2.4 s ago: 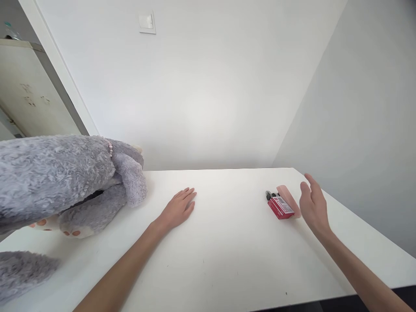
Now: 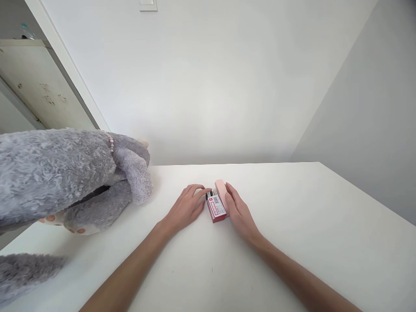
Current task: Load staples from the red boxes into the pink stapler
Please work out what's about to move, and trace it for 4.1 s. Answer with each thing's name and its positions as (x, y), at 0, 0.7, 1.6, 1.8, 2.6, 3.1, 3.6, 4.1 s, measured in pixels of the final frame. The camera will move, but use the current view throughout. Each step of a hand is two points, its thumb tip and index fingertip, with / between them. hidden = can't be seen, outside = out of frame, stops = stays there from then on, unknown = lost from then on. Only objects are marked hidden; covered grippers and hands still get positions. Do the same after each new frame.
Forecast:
black binder clip: (209, 193) (195, 194) (180, 187) (180, 188) (176, 195) stops
red and white staple box: (216, 205) (217, 206) (217, 206) (217, 206) (216, 205) (217, 205) (211, 197) (208, 193)
red and white staple box: (216, 213) (217, 214) (217, 214) (217, 214) (218, 215) (217, 213) (213, 205) (209, 202)
left hand: (204, 201)/(212, 192) (198, 195)/(199, 194) (180, 191)/(183, 183) (179, 191)/(183, 184) (215, 214)/(214, 193) (220, 221)/(216, 192) (214, 209)/(207, 186) (212, 205)/(203, 182)
right hand: (228, 193)/(226, 183) (226, 193)/(219, 187) (224, 195)/(220, 187) (224, 196)/(218, 188) (224, 196)/(218, 186) (223, 197)/(218, 186) (226, 195)/(220, 187) (226, 202)/(225, 190)

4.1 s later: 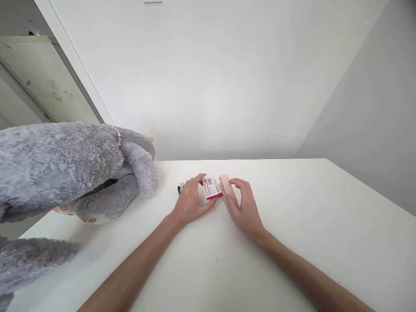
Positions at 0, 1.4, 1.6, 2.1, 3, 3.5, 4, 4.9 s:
red and white staple box: (212, 186) (201, 184) (202, 185) hidden hidden hidden hidden hidden
red and white staple box: (213, 195) (198, 194) (199, 195) hidden hidden hidden hidden hidden
red and white staple box: (221, 211) (221, 211) (221, 211) (214, 196) (212, 191) (211, 194) (205, 198) (202, 200)
left hand: (216, 198)/(207, 175) (205, 188)/(200, 178) (205, 190)/(204, 182) (215, 200)/(216, 191) (216, 198)/(210, 182) (215, 200)/(215, 189) (210, 204)/(212, 193) (208, 206)/(211, 193)
right hand: (230, 195)/(229, 183) (229, 197)/(226, 187) (229, 197)/(226, 187) (229, 197)/(227, 186) (228, 196)/(230, 184) (232, 194)/(233, 182) (238, 196)/(233, 188) (240, 196)/(234, 188)

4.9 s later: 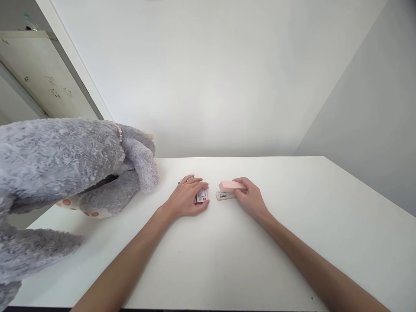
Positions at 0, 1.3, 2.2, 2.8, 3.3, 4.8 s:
pink stapler: (231, 188) (222, 192) (223, 193) (224, 193) (225, 192) (231, 194)
left hand: (207, 201)/(211, 189) (221, 200)/(218, 202) (222, 201)/(216, 208) (222, 201)/(217, 208) (222, 202)/(223, 204) (222, 203)/(221, 203)
right hand: (238, 192)/(233, 184) (225, 200)/(221, 189) (220, 197)/(222, 191) (220, 196)/(223, 191) (222, 195)/(224, 191) (251, 172)/(249, 175)

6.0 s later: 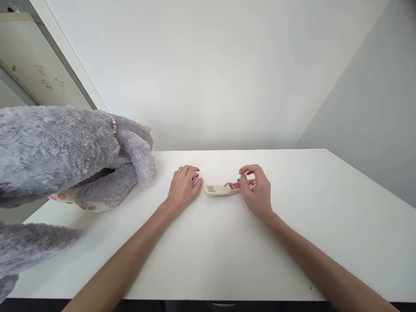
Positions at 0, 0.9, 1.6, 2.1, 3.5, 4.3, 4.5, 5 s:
red and white staple box: (196, 179) (200, 183) (208, 180) (210, 182) (202, 170) (195, 176) (197, 177) (200, 180)
left hand: (201, 178)/(201, 174) (205, 184)/(197, 183) (216, 185)/(208, 174) (217, 188)/(211, 177) (196, 163)/(205, 167) (193, 161)/(204, 171) (196, 162)/(206, 173) (199, 163)/(209, 175)
right hand: (244, 177)/(240, 175) (232, 188)/(227, 188) (230, 185)/(228, 179) (227, 187)/(222, 182) (232, 176)/(226, 182) (245, 174)/(244, 166) (244, 176)/(242, 167) (239, 181)/(237, 171)

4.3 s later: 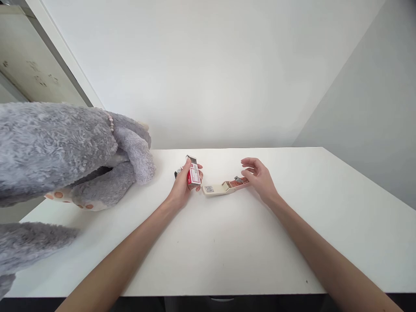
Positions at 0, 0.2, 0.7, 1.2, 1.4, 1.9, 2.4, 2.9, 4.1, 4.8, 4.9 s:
red and white staple box: (194, 174) (196, 175) (199, 178) (199, 178) (199, 178) (195, 177) (194, 179) (192, 176) (193, 177) (199, 183) (206, 189)
left hand: (191, 159)/(202, 169) (195, 160)/(204, 171) (198, 161)/(207, 173) (198, 161)/(208, 173) (198, 162)/(207, 173) (193, 161)/(203, 171) (195, 164)/(205, 175) (192, 161)/(201, 171) (191, 161)/(201, 170) (199, 165)/(214, 177) (207, 169)/(224, 184)
right hand: (243, 172)/(242, 164) (242, 174)/(240, 165) (238, 178)/(236, 169) (242, 180)/(236, 172) (246, 179)/(239, 179) (251, 180)/(244, 183) (249, 179)/(243, 179) (252, 178)/(244, 185) (244, 181)/(244, 185) (259, 170)/(256, 171) (257, 171)/(253, 173)

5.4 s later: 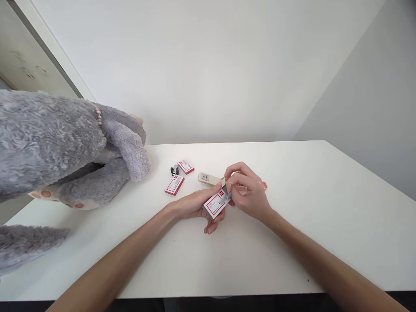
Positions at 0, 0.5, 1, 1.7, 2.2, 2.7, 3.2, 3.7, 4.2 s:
red and white staple box: (216, 203) (216, 205) (215, 202) (211, 196) stops
left hand: (223, 182)/(230, 211) (223, 183)/(236, 214) (220, 181)/(235, 209) (217, 178)/(221, 208) (215, 175)/(222, 206) (215, 175)/(225, 204) (213, 173)/(228, 199) (214, 174)/(220, 204) (215, 174)/(217, 205)
right hand: (232, 186)/(230, 195) (233, 186)/(230, 195) (232, 180)/(228, 182) (228, 185)/(225, 180) (228, 183)/(225, 179) (227, 182)/(224, 178) (226, 180)/(226, 180) (225, 183)/(224, 183) (226, 184)/(222, 185)

